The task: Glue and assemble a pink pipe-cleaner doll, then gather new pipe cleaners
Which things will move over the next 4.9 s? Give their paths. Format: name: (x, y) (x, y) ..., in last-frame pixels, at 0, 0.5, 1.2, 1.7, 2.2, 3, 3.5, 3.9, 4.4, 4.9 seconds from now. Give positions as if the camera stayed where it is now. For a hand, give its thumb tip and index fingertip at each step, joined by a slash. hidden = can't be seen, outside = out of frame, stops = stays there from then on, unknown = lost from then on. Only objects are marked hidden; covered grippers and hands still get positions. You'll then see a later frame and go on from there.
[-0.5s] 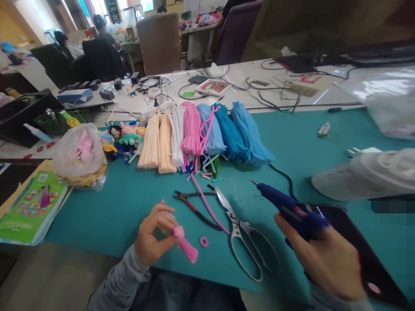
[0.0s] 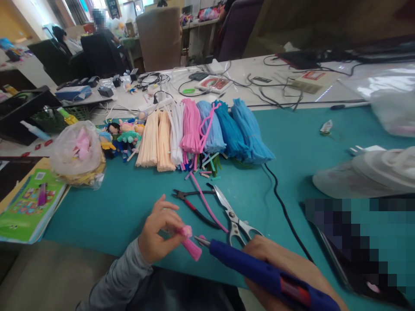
pipe-cleaner doll with pink legs and mint hair: (188, 240) (189, 242) (190, 243) (189, 241) (187, 242) (188, 247) stops
blue hot glue gun: (266, 275) (258, 270) (257, 270) (256, 270) (256, 271) (259, 272) (257, 276) (262, 275) (262, 281) (265, 285)
left hand: (185, 230)/(181, 231) (185, 231)/(183, 233) (185, 232)/(183, 233) (186, 231)/(183, 232) (185, 231)/(180, 231) (186, 238)/(181, 238) (187, 240)/(182, 239) (187, 238)/(181, 239) stops
right hand: (245, 273)/(247, 280) (237, 263)/(245, 276) (238, 263)/(246, 275) (237, 262)/(246, 275) (241, 265)/(246, 274) (241, 266)/(247, 274) (241, 271)/(246, 278) (245, 268)/(252, 278) (245, 274)/(255, 288) (247, 275)/(258, 291)

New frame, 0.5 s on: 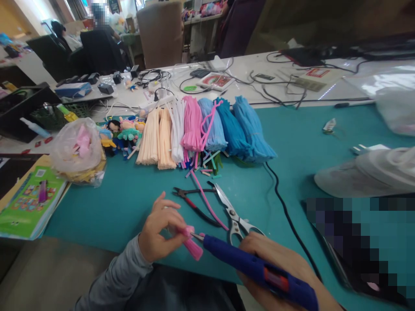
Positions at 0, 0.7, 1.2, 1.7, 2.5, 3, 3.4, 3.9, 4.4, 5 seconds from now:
pipe-cleaner doll with pink legs and mint hair: (190, 240) (191, 241) (190, 239) (188, 239) (188, 245) (189, 248) (188, 247) (188, 247) (189, 248) (184, 257)
blue hot glue gun: (259, 269) (258, 268) (257, 269) (257, 269) (260, 270) (259, 274) (264, 273) (264, 279) (267, 284) (267, 273)
left hand: (185, 229)/(183, 231) (186, 230)/(183, 231) (186, 229)/(184, 230) (186, 229)/(181, 229) (187, 236)/(182, 236) (188, 237)/(183, 237) (187, 236)/(182, 237) (187, 237)/(179, 234) (187, 238)/(180, 235) (184, 249)/(179, 240)
right hand: (238, 262)/(246, 274) (239, 261)/(247, 273) (238, 260)/(247, 273) (242, 263)/(247, 272) (242, 264)/(248, 272) (242, 269)/(247, 276) (246, 266)/(253, 276) (246, 272)/(256, 286) (248, 274)/(259, 289) (244, 267)/(261, 285)

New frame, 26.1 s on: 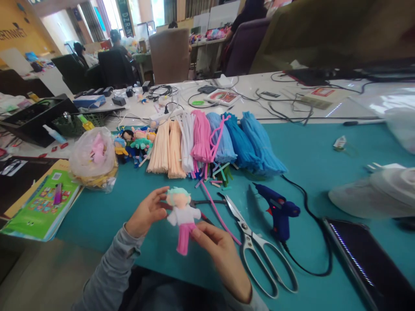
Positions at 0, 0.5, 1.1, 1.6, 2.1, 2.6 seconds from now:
left hand: (169, 211)/(171, 188) (187, 219)/(187, 211) (191, 228)/(188, 218) (191, 226)/(183, 217) (183, 222)/(179, 219) (183, 214)/(182, 209)
right hand: (189, 226)/(189, 238) (188, 224)/(185, 230) (195, 218)/(194, 221) (195, 220)/(193, 220) (201, 227)/(204, 209) (196, 219)/(199, 204)

